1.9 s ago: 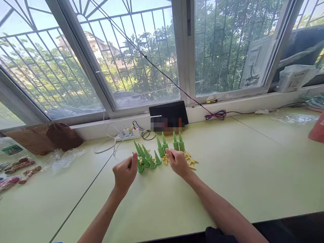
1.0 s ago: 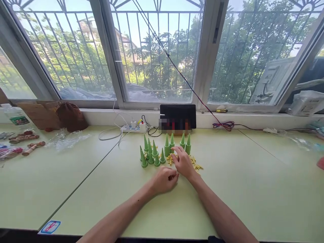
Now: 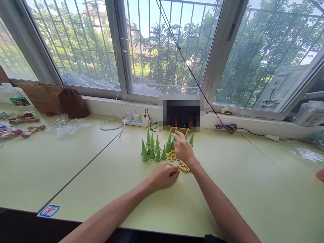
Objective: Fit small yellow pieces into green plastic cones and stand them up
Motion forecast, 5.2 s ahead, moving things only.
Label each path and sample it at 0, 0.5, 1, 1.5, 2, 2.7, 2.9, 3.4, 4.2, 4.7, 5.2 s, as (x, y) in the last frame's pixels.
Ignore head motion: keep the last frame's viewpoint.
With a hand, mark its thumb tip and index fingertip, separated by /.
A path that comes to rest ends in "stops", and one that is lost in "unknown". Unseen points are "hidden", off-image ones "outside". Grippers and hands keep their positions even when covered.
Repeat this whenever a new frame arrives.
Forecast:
green plastic cone: hidden (175, 139) (183, 126) (177, 152) (174, 155) (173, 156) (174, 156) (171, 154) stops
left hand: (178, 172)/(172, 180) (179, 173)/(173, 181) (179, 171)/(172, 180) (175, 161)/(173, 158) (176, 161)/(174, 152) (175, 162)/(175, 157) (175, 164)/(175, 161) (175, 161)/(171, 159) stops
right hand: (176, 142)/(172, 134) (177, 139)/(172, 133) (184, 132)/(179, 125) (179, 148)/(174, 147) (179, 149)/(174, 145) (182, 149)/(177, 144) (181, 149)/(176, 144) (180, 151)/(177, 147) (179, 159)/(176, 155) stops

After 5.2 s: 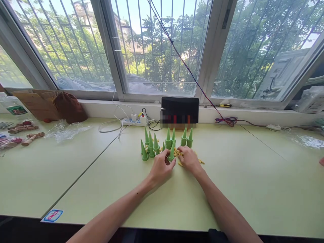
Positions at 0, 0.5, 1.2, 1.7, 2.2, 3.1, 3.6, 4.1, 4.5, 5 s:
right hand: (180, 155)/(177, 151) (180, 155)/(177, 151) (180, 154)/(179, 152) (181, 154)/(179, 152) (181, 151)/(178, 152) (181, 152)/(178, 153) (182, 154)/(178, 154) (182, 154)/(177, 154) (179, 151)/(177, 150) (178, 147)/(175, 147)

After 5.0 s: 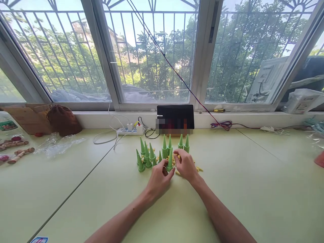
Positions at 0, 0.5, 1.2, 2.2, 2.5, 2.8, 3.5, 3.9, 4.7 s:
small yellow plastic piece: (175, 155) (172, 155) (171, 161) (170, 160) (170, 160) (170, 160) (170, 159) (171, 159) (173, 155)
left hand: (174, 168)/(170, 168) (174, 167)/(170, 167) (173, 166)/(169, 165) (172, 166)/(167, 166) (172, 166)/(167, 166) (173, 166)/(167, 167) (172, 165)/(168, 164) (173, 167)/(169, 165) (171, 166)/(169, 159)
right hand: (175, 155)/(173, 155) (175, 156)/(171, 156) (174, 160)/(171, 162) stops

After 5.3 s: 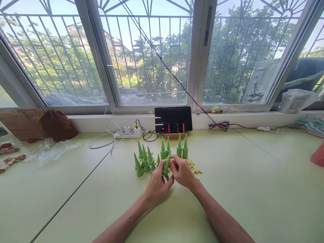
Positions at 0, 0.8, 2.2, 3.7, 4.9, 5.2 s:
green plastic cone: (167, 166) (165, 168) (164, 167) (160, 167) (163, 167) (163, 167)
small yellow plastic piece: (171, 160) hidden hidden (165, 164) (165, 168) (165, 168)
left hand: (172, 176)/(171, 162) (171, 176)/(173, 164) (169, 173)/(169, 171) (169, 169)/(165, 169) (165, 176)/(166, 172) (165, 176)/(166, 173)
right hand: (170, 163)/(168, 164) (168, 168)/(164, 166) (166, 164)/(164, 162) (166, 165)/(166, 164) (165, 175)/(170, 173) (165, 175)/(170, 174)

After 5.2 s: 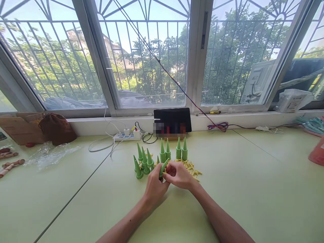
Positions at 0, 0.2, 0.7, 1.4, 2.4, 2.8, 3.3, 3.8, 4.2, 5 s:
green plastic cone: (163, 169) (163, 170) (163, 169) (163, 164) (162, 166) (162, 166) (161, 165) (163, 166) (164, 166) (165, 160)
small yellow plastic piece: (165, 170) (165, 170) (165, 171) (166, 164) (167, 161) (167, 162) (166, 163) (167, 164) (167, 165) hidden
left hand: (165, 178)/(166, 175) (165, 178)/(166, 175) (166, 177)/(166, 175) (170, 172)/(167, 162) (162, 162)/(168, 174) (162, 162)/(168, 174) (161, 162)/(165, 172) (165, 164)/(163, 175) (166, 165)/(162, 176) (163, 165)/(165, 161)
right hand: (165, 177)/(170, 176) (164, 177)/(170, 177) (163, 176)/(170, 179) (167, 165)/(168, 169) (169, 161)/(166, 160) (169, 161)/(166, 161) (167, 164)/(164, 163) (168, 166)/(167, 169) (168, 166)/(168, 171) (168, 165)/(171, 172)

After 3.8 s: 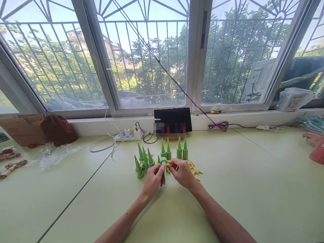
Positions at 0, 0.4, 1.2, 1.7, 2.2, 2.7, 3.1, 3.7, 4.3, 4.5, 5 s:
green plastic cone: (164, 166) (164, 166) (166, 160) (166, 159) (165, 162) (162, 169) (163, 171) (163, 160) (167, 160) (167, 160) (166, 165)
left hand: (166, 164)/(164, 175) (167, 165)/(163, 175) (164, 164)/(165, 161) (162, 163)/(165, 161) (162, 162)/(162, 175) (160, 161)/(167, 180) (163, 162)/(169, 176) (168, 165)/(165, 173) (168, 165)/(168, 163) (164, 161)/(168, 173) (164, 163)/(169, 175)
right hand: (168, 166)/(168, 168) (169, 166)/(169, 171) (169, 165)/(172, 172) (169, 163)/(172, 170) (170, 161)/(170, 166) (169, 164)/(166, 165) (169, 163)/(168, 168) (170, 162)/(170, 168) (173, 159)/(172, 164) (173, 158)/(172, 164) (171, 161)/(170, 165)

